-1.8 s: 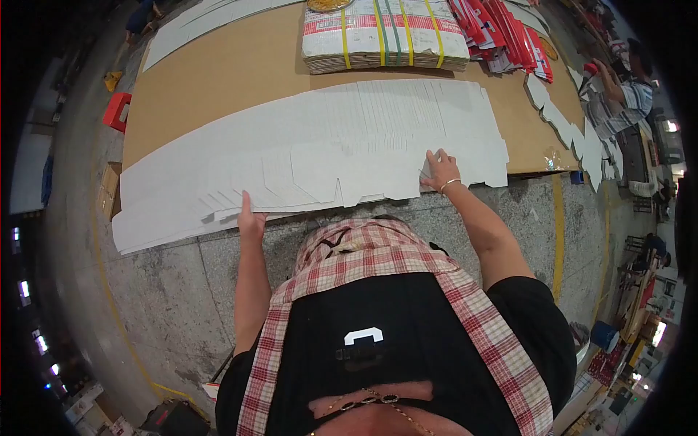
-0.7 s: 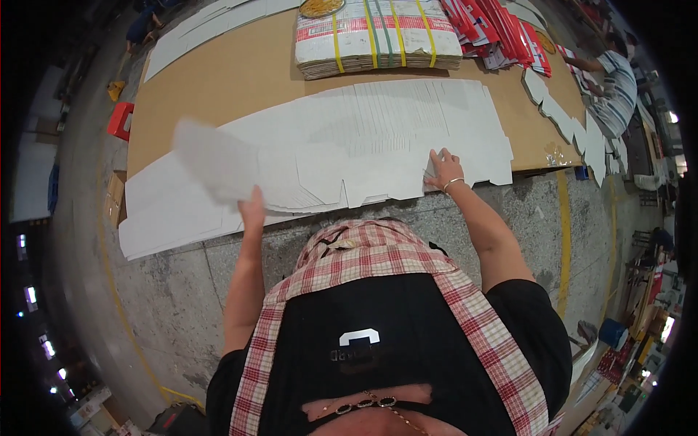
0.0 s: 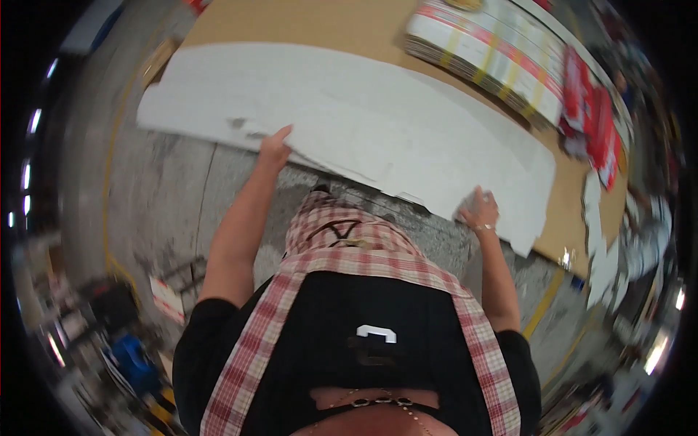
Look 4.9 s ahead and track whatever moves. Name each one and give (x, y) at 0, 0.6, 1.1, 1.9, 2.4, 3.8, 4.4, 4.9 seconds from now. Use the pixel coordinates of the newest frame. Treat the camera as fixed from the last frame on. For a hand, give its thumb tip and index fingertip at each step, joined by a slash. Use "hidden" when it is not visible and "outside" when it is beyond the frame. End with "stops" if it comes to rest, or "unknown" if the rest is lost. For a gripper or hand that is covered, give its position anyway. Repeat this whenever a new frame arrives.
stack of white cardboard blanks: (373, 158) (317, 131) (308, 122) (313, 126) (317, 128) (343, 140) (333, 122) (346, 134)
left hand: (290, 132)/(293, 125) (252, 138)/(262, 136) (257, 137)/(266, 138) (252, 140)/(252, 143) (258, 132)/(242, 119) (265, 131)/(264, 115) (270, 138)/(269, 118) (269, 138)/(266, 120)
right hand: (462, 211)/(478, 187) (290, 95)/(294, 78) (282, 90)/(289, 78) (284, 83)/(292, 82) (302, 96)/(311, 88) (317, 101)/(327, 97) (316, 87)/(329, 82) (308, 94)/(321, 89)

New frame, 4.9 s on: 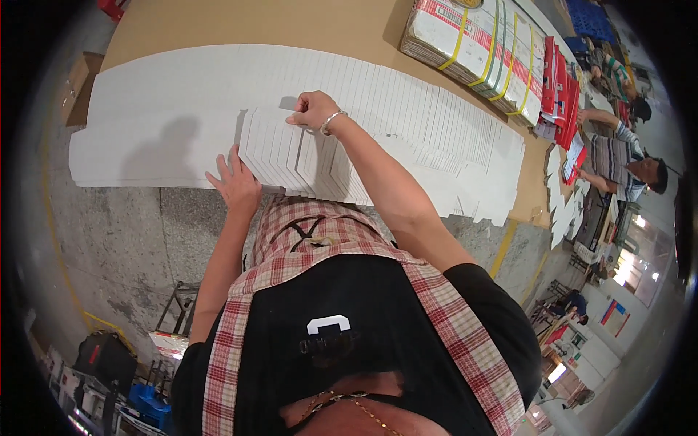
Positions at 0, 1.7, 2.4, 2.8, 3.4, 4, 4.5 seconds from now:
stack of white cardboard blanks: (338, 163) (352, 167) (352, 168) (352, 169) (334, 164) (318, 164) (322, 166)
left hand: (249, 175)/(240, 154) (260, 153)/(274, 147) (252, 157)/(248, 159) (258, 154)/(256, 155) (268, 160)/(267, 155) (253, 181)/(260, 183) (268, 183)/(277, 185)
right hand: (289, 122)/(301, 114) (429, 199)/(410, 190) (426, 196)/(421, 188) (422, 192)/(417, 189) (414, 192)/(417, 191) (290, 117)/(282, 106) (300, 121)/(287, 108)

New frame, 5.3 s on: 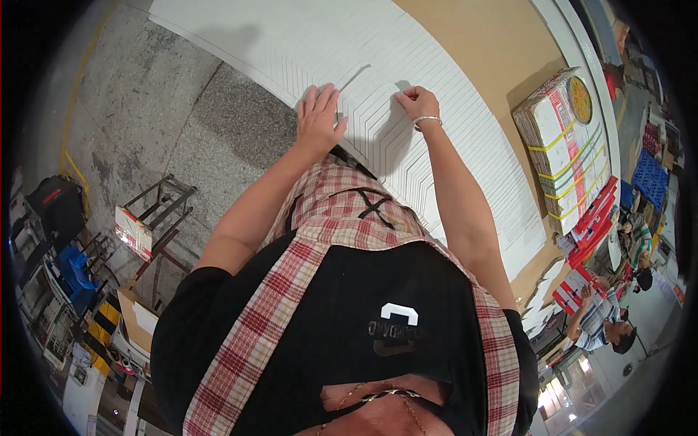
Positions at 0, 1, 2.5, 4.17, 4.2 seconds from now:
stack of white cardboard blanks: (408, 161) (420, 173) (418, 172) (424, 176) (423, 176)
left hand: (343, 118)/(336, 90) (367, 161)/(371, 131) (354, 149)/(364, 122) (365, 154)/(381, 132) (365, 155)/(381, 132)
right hand: (397, 96)/(406, 95) (422, 130)/(430, 126) (415, 122)/(425, 122) (426, 130)/(434, 128) (426, 130)/(434, 128)

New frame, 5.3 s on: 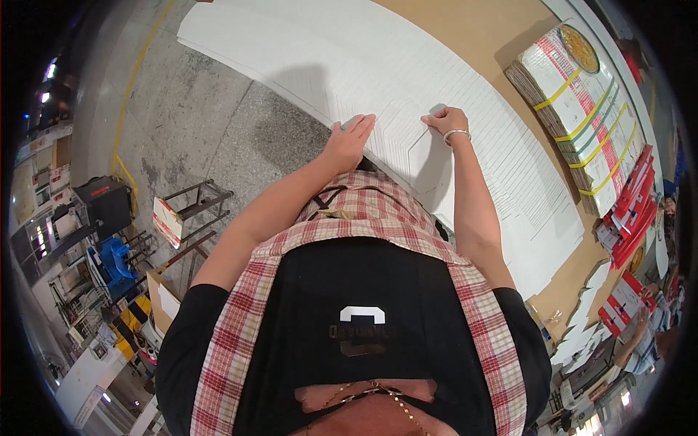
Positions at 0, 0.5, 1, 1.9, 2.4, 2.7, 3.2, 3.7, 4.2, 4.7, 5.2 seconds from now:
stack of white cardboard blanks: (431, 167) (431, 168) (435, 168) (437, 171) (437, 172) (439, 173) (439, 175) (436, 172) (441, 178) (444, 178) (448, 182)
left hand: (356, 146)/(371, 122) (357, 148)/(374, 123) (358, 146)/(375, 123) (358, 147)/(374, 124) (364, 148)/(380, 128) (362, 148)/(380, 127) (363, 151)/(378, 127) (364, 153)/(377, 124) (365, 151)/(384, 130) (371, 155)/(393, 136) (372, 154)/(392, 136)
right hand: (423, 121)/(436, 122) (424, 123)/(440, 122) (425, 122)/(441, 123) (426, 122)/(441, 126) (426, 125)/(443, 126) (429, 127)/(446, 129) (428, 126)/(441, 128) (427, 123)/(439, 129) (431, 129)/(450, 135) (432, 131)/(449, 135) (439, 136)/(454, 138)

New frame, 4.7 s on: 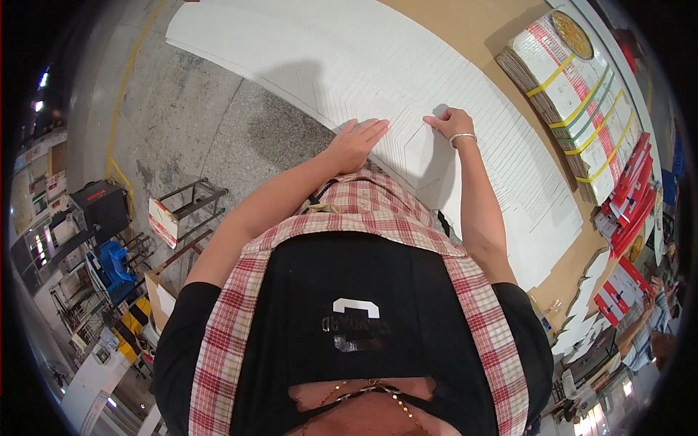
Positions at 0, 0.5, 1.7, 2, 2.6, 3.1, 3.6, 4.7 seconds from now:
stack of white cardboard blanks: (440, 170) (444, 174) (447, 176) (450, 177) (451, 179) (453, 181) stops
left hand: (364, 148)/(386, 129) (365, 147)/(385, 128) (368, 147)/(390, 132) (371, 148)/(391, 131) (375, 153)/(396, 137) (375, 153)/(396, 139) (379, 155)/(400, 142) (382, 159)/(407, 146)
right hand: (426, 123)/(443, 126) (434, 127)/(449, 129) (437, 131)/(452, 130) (439, 132)/(453, 131) (442, 136)/(458, 134) (443, 138)/(459, 138) (445, 140)/(461, 139) (447, 143)/(463, 141)

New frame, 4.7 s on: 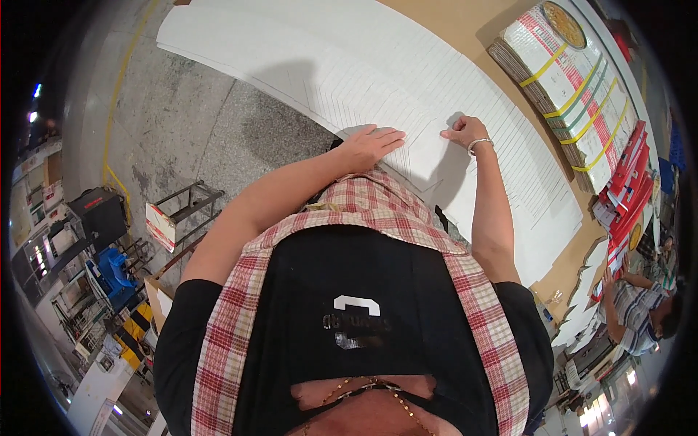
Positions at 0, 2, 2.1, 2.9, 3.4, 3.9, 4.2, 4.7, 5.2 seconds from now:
stack of white cardboard blanks: (454, 177) (461, 189) (460, 189) (470, 188) (449, 177) (440, 188) (448, 196) (435, 204) (435, 204)
left hand: (378, 154)/(402, 141) (405, 152)/(409, 141) (402, 154)/(405, 142) (418, 147)/(415, 151) (414, 144)/(403, 142) (389, 171)/(389, 140) (396, 168)/(392, 140) (402, 163)/(394, 133) (407, 138)/(401, 125)
right hand: (443, 136)/(459, 134) (453, 144)/(465, 146) (451, 143)/(464, 145) (454, 144)/(462, 146) (448, 145)/(461, 141) (433, 138)/(446, 135) (435, 141)/(448, 136) (443, 131)/(453, 127) (446, 110)/(457, 104)

